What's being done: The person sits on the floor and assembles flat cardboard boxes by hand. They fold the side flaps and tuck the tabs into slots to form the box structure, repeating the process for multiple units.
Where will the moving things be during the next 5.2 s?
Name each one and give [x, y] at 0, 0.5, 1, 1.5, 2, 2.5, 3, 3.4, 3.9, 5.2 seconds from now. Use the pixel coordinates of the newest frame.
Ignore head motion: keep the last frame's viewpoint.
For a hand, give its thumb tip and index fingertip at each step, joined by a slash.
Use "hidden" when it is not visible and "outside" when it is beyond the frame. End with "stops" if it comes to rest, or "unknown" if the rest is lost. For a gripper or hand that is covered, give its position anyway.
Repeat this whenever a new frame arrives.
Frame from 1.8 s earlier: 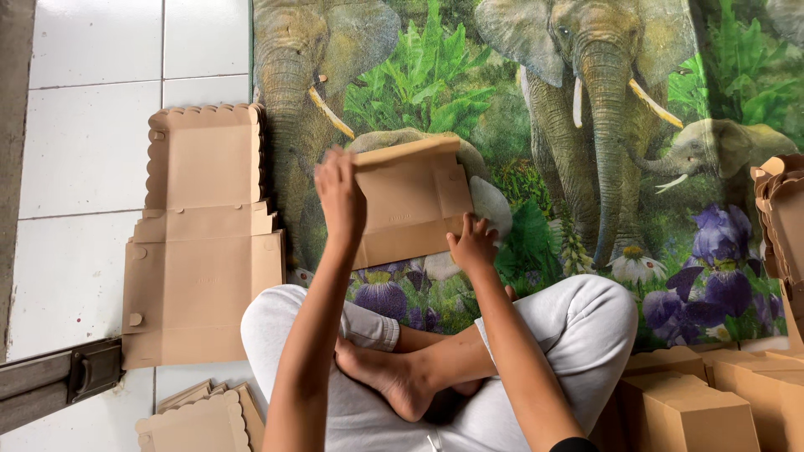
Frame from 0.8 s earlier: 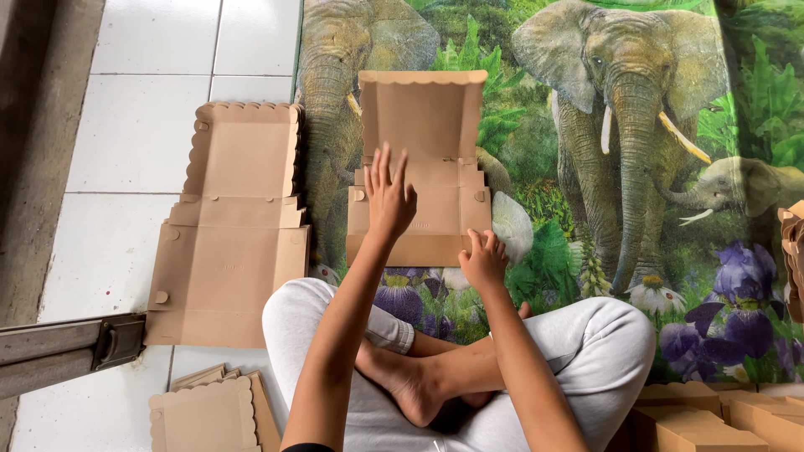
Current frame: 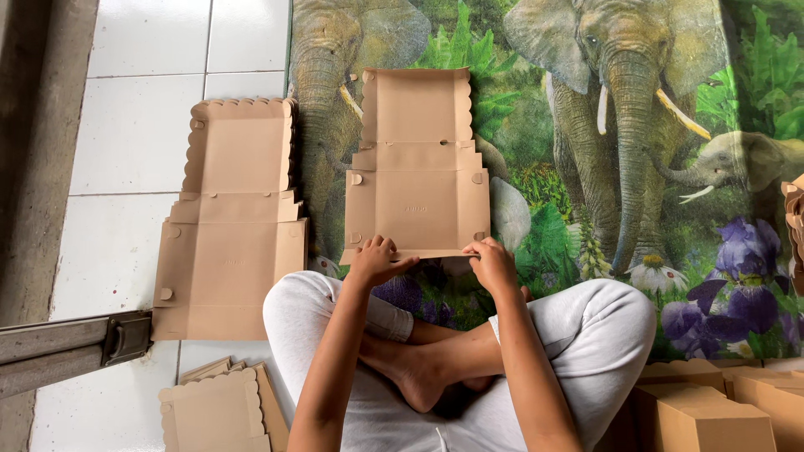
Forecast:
left hand: [416, 259]/[393, 254] [391, 268]/[356, 245] [389, 266]/[352, 246] [384, 262]/[367, 255] [384, 255]/[377, 254] [391, 244]/[370, 226] [415, 281]/[397, 256] [403, 288]/[394, 258] [400, 284]/[394, 256] [400, 274]/[396, 256]
right hand: [471, 258]/[467, 255] [452, 265]/[468, 255] [458, 267]/[480, 251] [463, 264]/[488, 247] [461, 264]/[491, 246] [473, 257]/[477, 248] [448, 279]/[462, 248] [448, 290]/[458, 255] [454, 282]/[460, 253] [456, 281]/[461, 256]

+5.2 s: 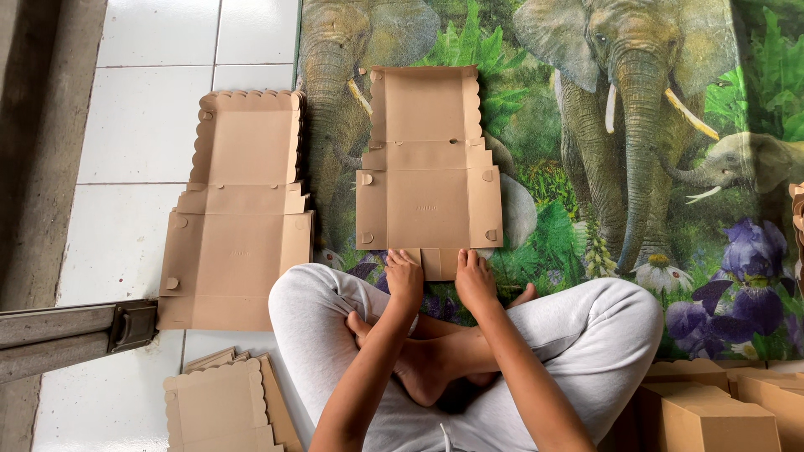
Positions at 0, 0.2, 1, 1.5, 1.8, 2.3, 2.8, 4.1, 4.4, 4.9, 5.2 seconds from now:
left hand: [403, 269]/[399, 251] [405, 269]/[400, 253] [410, 278]/[403, 261] [403, 267]/[399, 247] [406, 272]/[402, 254] [411, 278]/[405, 258] [403, 274]/[399, 262] [384, 253]/[380, 256] [380, 240]/[365, 232] [384, 239]/[356, 237] [386, 248]/[376, 247]
right hand: [460, 278]/[464, 252] [460, 275]/[465, 253] [465, 280]/[464, 269] [458, 275]/[463, 266] [462, 274]/[463, 266] [465, 278]/[467, 261] [464, 272]/[466, 266] [473, 249]/[482, 262] [467, 238]/[501, 225] [476, 238]/[484, 248] [473, 247]/[483, 254]

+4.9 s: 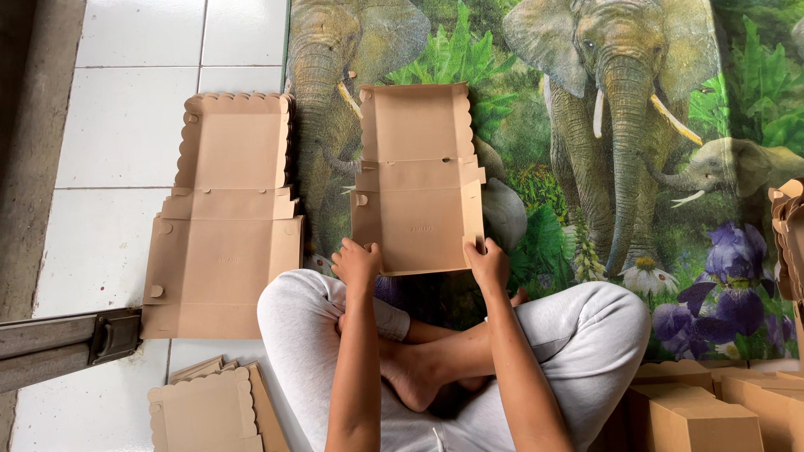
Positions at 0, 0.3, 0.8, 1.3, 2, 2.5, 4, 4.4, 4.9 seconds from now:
left hand: [376, 246]/[348, 244] [378, 255]/[368, 254] [380, 254]/[368, 260] [409, 242]/[396, 220] [457, 279]/[456, 279] [453, 279]/[449, 282] stops
right hand: [468, 245]/[476, 254] [466, 254]/[475, 260] [465, 262]/[471, 266] [460, 265]/[462, 269] [451, 265]/[454, 286] [461, 277]/[464, 279] [455, 275]/[467, 276] [455, 273]/[457, 279] [455, 273]/[464, 277]

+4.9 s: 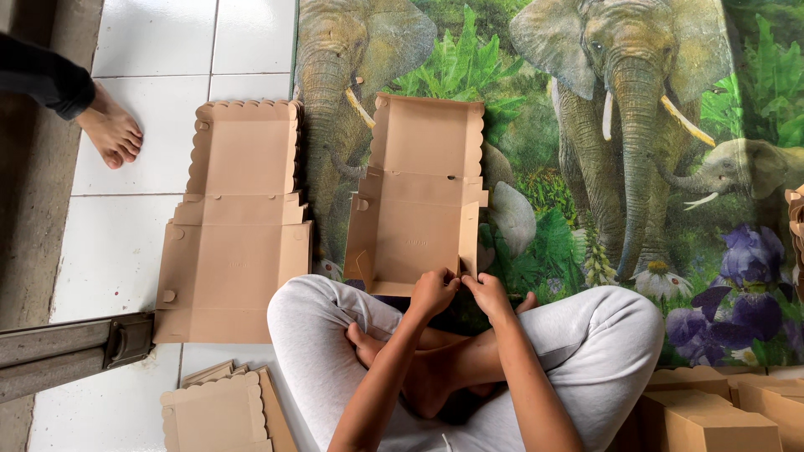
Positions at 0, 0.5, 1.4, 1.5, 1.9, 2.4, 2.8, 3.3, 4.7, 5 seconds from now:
brown cardboard box with scalloped lid: [421, 196] [421, 196] [421, 197] [421, 197] [420, 198] [421, 198] [421, 198] [421, 199] [435, 202] [441, 201]
left hand: [457, 280]/[453, 284] [457, 281]/[454, 276] [455, 280]/[452, 276] [456, 280]/[452, 279] [458, 280]/[455, 278] [454, 280]/[457, 275] [454, 280]/[460, 275] [454, 281]/[460, 274] [375, 277]/[371, 281] [390, 278]/[388, 285]
right hand: [461, 277]/[471, 281] [466, 277]/[468, 279] [466, 277]/[466, 278] [466, 277]/[465, 277] [463, 280]/[463, 280] [461, 277]/[465, 280] [459, 279]/[466, 281] [459, 279]/[466, 282] [387, 298]/[400, 296] [405, 284]/[405, 285]

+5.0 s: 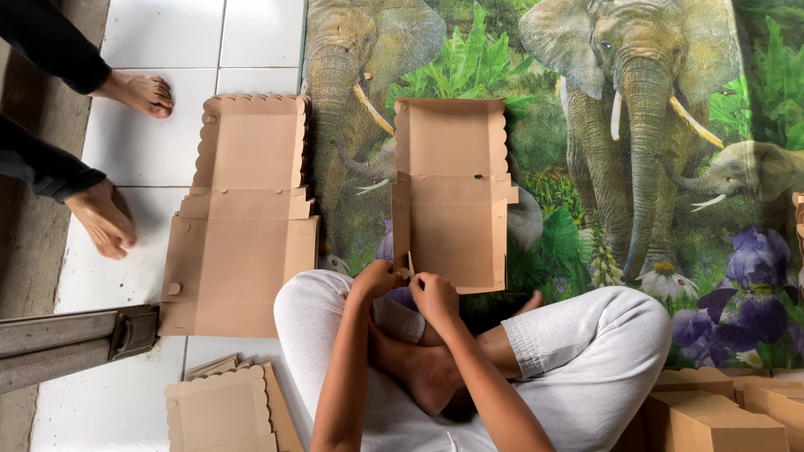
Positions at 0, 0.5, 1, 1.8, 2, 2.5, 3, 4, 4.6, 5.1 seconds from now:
left hand: [399, 273]/[396, 281] [404, 268]/[402, 276] [405, 269]/[401, 273] [414, 266]/[409, 267] [415, 262]/[407, 264] [409, 270]/[401, 251] [414, 227]/[385, 218] [405, 208]/[413, 197] [414, 190]/[409, 193] [424, 211]/[414, 191]
right hand: [415, 280]/[414, 281] [413, 274]/[413, 272] [415, 271]/[417, 268] [413, 264]/[413, 262] [412, 266]/[412, 265] [416, 272]/[420, 274] [491, 227]/[522, 210] [498, 212]/[496, 212] [498, 200]/[501, 198] [502, 198]/[500, 197]

